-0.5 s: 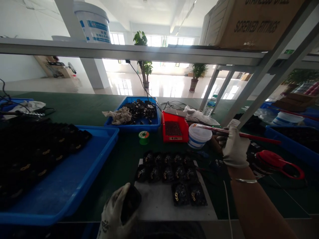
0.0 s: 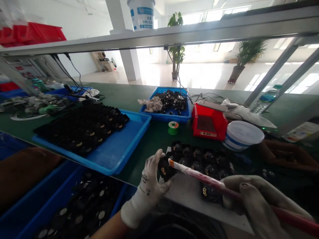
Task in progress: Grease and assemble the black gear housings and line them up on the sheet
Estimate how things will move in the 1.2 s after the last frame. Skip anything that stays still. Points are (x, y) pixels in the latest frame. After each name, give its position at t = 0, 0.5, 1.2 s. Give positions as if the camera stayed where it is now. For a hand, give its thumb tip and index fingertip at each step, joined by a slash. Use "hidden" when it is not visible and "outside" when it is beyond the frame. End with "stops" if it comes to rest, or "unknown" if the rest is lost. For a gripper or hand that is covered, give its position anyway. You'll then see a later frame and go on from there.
red-handled grease brush: (234, 194) (218, 200) (264, 171)
black gear housing: (167, 167) (170, 168) (175, 174)
left hand: (167, 175)/(161, 150) (170, 178)/(166, 150) (173, 185)/(175, 153)
right hand: (239, 186)/(226, 189) (212, 193)/(206, 195) (228, 156)/(225, 172)

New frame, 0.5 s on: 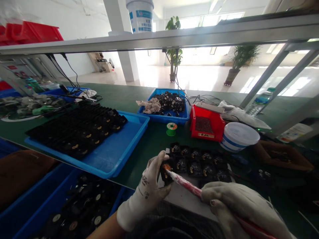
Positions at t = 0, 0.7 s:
red-handled grease brush: (217, 202) (260, 172)
black gear housing: (168, 170) (174, 177)
left hand: (168, 181)/(164, 152) (172, 188)/(173, 155)
right hand: (211, 196)/(204, 198) (225, 158)/(223, 174)

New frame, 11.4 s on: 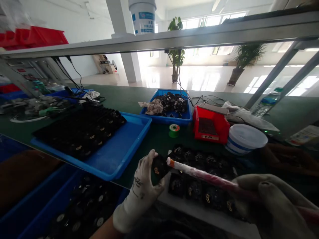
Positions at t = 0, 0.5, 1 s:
red-handled grease brush: (239, 189) (240, 197) (240, 208)
black gear housing: (160, 169) (163, 169) (167, 184)
left hand: (160, 172)/(154, 150) (163, 177)/(160, 151) (162, 196)/(170, 159)

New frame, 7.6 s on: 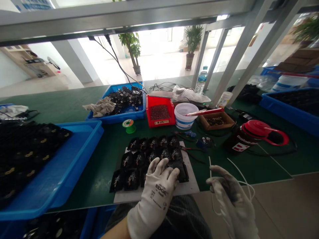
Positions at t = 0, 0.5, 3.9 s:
left hand: (174, 177)/(180, 171) (172, 177)/(179, 172) (135, 110)/(135, 109)
right hand: (213, 180)/(213, 169) (188, 181)/(183, 159) (199, 160)/(198, 157)

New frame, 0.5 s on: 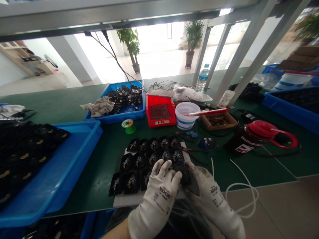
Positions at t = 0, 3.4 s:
left hand: (173, 180)/(181, 175) (135, 110)/(135, 108)
right hand: (190, 184)/(185, 162) (201, 162)/(200, 159)

